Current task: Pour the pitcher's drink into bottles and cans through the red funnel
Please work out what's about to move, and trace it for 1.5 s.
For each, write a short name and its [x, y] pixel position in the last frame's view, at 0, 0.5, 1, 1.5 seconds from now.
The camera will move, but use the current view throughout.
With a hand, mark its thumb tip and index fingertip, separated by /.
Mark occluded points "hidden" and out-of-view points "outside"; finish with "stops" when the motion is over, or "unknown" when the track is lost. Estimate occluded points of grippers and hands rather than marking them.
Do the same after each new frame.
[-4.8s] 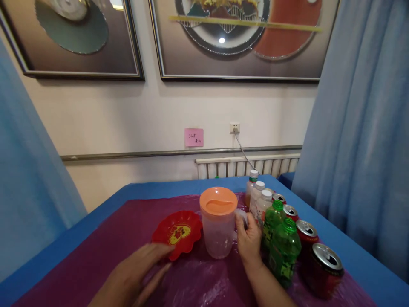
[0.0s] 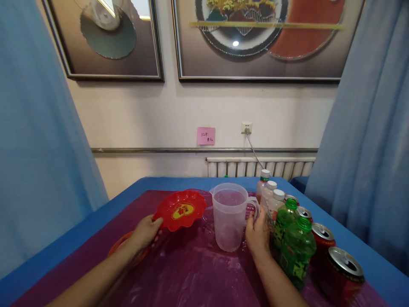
red scalloped dish (funnel): [181, 210] [180, 184] [209, 173] hidden
left hand: [166, 219]/[163, 225] [159, 189]/[153, 193] [188, 173]/[186, 174] unknown

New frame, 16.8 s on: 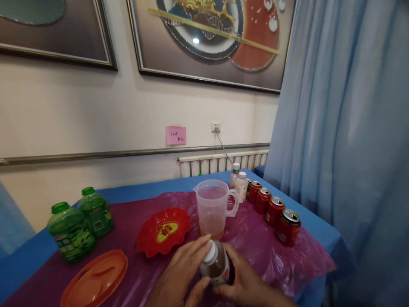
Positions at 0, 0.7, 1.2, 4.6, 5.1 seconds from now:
clear white-capped bottle with fruit label: [217, 263] [222, 259] [221, 259] [214, 184] [228, 172]
left hand: [208, 279]/[216, 245] [223, 238]/[233, 229] [228, 239]/[225, 227] unknown
right hand: [213, 292]/[210, 250] [215, 285]/[215, 245] [215, 286]/[213, 248] [214, 184]/[208, 185] [235, 180]/[233, 165]

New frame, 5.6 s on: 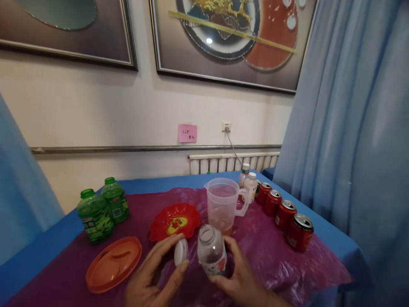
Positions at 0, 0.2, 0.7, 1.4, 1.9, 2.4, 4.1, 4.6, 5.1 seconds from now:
clear white-capped bottle with fruit label: [212, 253] [209, 260] [211, 260] [210, 256] [209, 257] [208, 260] [65, 246] stops
clear white-capped bottle with white label: [251, 188] [251, 188] [251, 188] [251, 188] [251, 188] [251, 188] [249, 187] [254, 196] [240, 250]
right hand: [212, 279]/[216, 241] [208, 283]/[211, 246] [209, 282]/[213, 247] [208, 283]/[211, 250] [208, 283]/[210, 247] [206, 284]/[208, 250] [246, 193]/[250, 192] [247, 202]/[255, 201] [238, 269]/[239, 241]

